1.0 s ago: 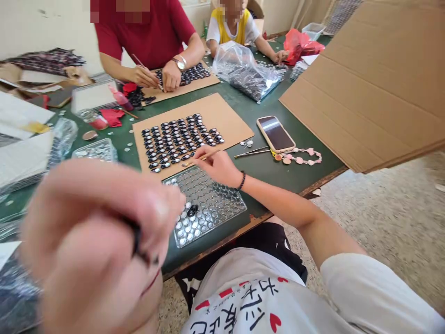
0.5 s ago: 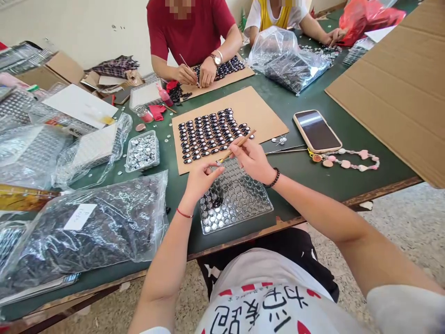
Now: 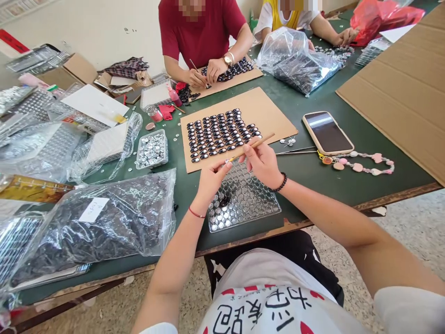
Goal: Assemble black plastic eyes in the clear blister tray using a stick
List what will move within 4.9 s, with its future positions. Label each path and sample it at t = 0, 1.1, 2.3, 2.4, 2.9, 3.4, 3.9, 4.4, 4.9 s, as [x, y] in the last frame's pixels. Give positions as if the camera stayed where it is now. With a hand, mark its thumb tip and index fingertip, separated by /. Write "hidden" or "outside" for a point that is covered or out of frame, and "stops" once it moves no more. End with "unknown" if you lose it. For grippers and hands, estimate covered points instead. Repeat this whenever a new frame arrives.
wooden stick with yellow tip: [252, 148] [243, 157] [253, 147] [254, 148] [245, 159] [245, 161] [247, 144] [237, 152] [249, 108]
black oval plastic eye piece: [218, 168] hidden [218, 167] [223, 168] [225, 169] [225, 169] [230, 171] [230, 169] [246, 120]
left hand: [231, 164]/[231, 161] [228, 166]/[227, 169] [218, 157]/[221, 165] [226, 161]/[226, 166] [235, 172]/[232, 165] [236, 173]/[234, 166] [239, 171]/[238, 168] [239, 172]/[234, 161] [218, 174]/[212, 166]
right hand: [245, 147]/[246, 154] [237, 157]/[237, 164] [247, 147]/[243, 154] [247, 147]/[243, 155] [239, 162]/[236, 167] [238, 163]/[236, 168] [245, 141]/[246, 158] [233, 168]/[238, 164] [247, 119]/[247, 118]

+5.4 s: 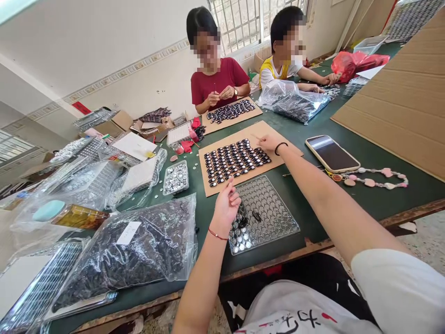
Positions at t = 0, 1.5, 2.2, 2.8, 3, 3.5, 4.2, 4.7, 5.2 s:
wooden stick with yellow tip: [259, 138] [254, 181] [266, 167] [271, 160] [265, 169] [259, 180] [257, 187] [249, 176] [249, 173]
black oval plastic eye piece: [232, 188] [242, 190] [242, 186] [234, 186] [239, 188] stops
left hand: [231, 183]/[233, 178] [247, 189]/[246, 192] [246, 183]/[247, 183] [241, 182]/[241, 184] [249, 189]/[246, 187] [251, 191]/[248, 185] [249, 189]/[247, 186] [254, 190]/[251, 184] [249, 184]/[248, 183]
right hand: [259, 141]/[260, 143] [249, 184]/[249, 186] [256, 168]/[256, 173] [261, 160]/[260, 167] [254, 171]/[255, 175] [251, 183]/[249, 185] [249, 187]/[248, 189] [249, 184]/[250, 182] [249, 186]/[247, 182]

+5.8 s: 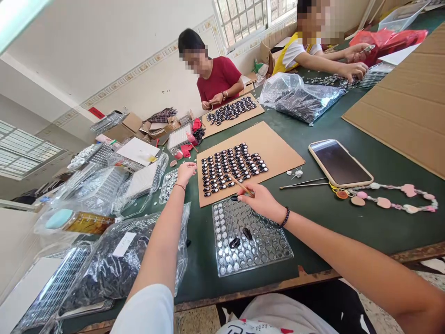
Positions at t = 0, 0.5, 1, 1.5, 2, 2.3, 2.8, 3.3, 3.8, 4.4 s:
wooden stick with yellow tip: [242, 186] [242, 183] [245, 178] [257, 143] [252, 142] [253, 146] [232, 154] [232, 202] [228, 222] [240, 212]
black oval plastic eye piece: [235, 198] [235, 194] [238, 189] [257, 151] [255, 149] [253, 151] hidden hidden hidden hidden
black oval plastic eye piece: [247, 234] [247, 234] [247, 234] [247, 234] [244, 226] [246, 229] [228, 222] [198, 215] [203, 208] [229, 219]
left hand: [197, 167]/[197, 166] [202, 157]/[203, 160] unknown
right hand: [240, 197]/[240, 196] [240, 194]/[240, 194] [243, 189]/[244, 189] [260, 154]/[259, 152] [256, 147]/[256, 149] [254, 148]/[255, 150] [231, 163]/[233, 172] [223, 212]/[225, 214] [224, 230]/[228, 232] [235, 221]/[232, 220]

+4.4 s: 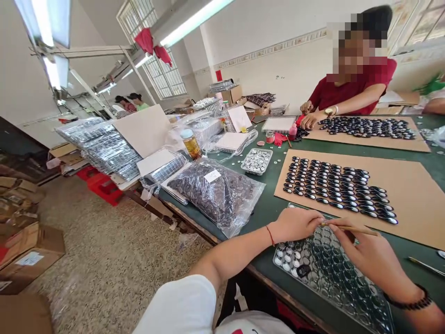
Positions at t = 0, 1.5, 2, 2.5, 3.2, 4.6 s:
wooden stick with yellow tip: [351, 228] [379, 225] [384, 223] [392, 227] hidden [353, 228]
black oval plastic eye piece: [319, 223] [318, 215] [317, 215] [315, 212] [285, 196] [316, 215]
left hand: [324, 222]/[324, 222] [333, 223]/[334, 214] [332, 224]/[335, 216] [329, 219]/[331, 213] [288, 192]/[289, 189] [330, 226]/[330, 219]
right hand: [333, 230]/[329, 227] [357, 221]/[348, 221] [361, 220]/[350, 219] [366, 220]/[357, 219] unknown

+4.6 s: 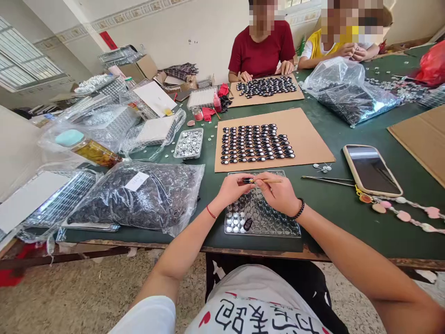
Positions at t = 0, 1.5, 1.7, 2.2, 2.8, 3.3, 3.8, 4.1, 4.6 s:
wooden stick with yellow tip: [266, 181] [285, 135] [291, 121] [288, 119] [271, 167] [252, 192] [272, 171] [284, 169] [279, 170]
black oval plastic eye piece: [245, 181] [278, 144] [283, 133] [281, 133] hidden hidden hidden hidden hidden
black oval plastic eye piece: [248, 224] [248, 224] [248, 216] [249, 219] [243, 178] [234, 173] [240, 177] [240, 176] [234, 171]
left hand: [256, 185]/[256, 178] [256, 208]/[249, 201] [252, 229]/[249, 215] [250, 231]/[252, 218] [244, 181]/[247, 177] [242, 169]/[240, 170] [249, 175]/[250, 169] [250, 176]/[250, 173] [234, 162]/[239, 158]
right hand: [259, 182]/[255, 184] [275, 145]/[274, 145] [284, 130]/[283, 130] [285, 125]/[284, 126] [268, 166]/[262, 181] [244, 201]/[247, 205] [268, 168]/[262, 174] [272, 168]/[265, 175] [268, 168]/[263, 174]

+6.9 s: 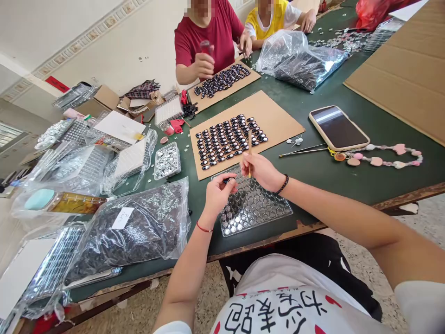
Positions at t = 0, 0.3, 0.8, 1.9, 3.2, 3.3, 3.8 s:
wooden stick with yellow tip: [250, 153] [239, 165] [251, 139] [256, 81] [246, 168] [245, 176] [249, 179]
black oval plastic eye piece: [227, 181] [227, 181] [215, 177] hidden hidden hidden hidden
left hand: [236, 181]/[236, 176] [229, 176]/[235, 173] [220, 175]/[221, 172] [305, 218]/[286, 193] unknown
right hand: [242, 155]/[244, 168] [232, 178]/[231, 174] [236, 154]/[235, 152] [248, 87]/[243, 105] [238, 173]/[239, 174] [239, 176]/[238, 177] [240, 183]/[237, 183]

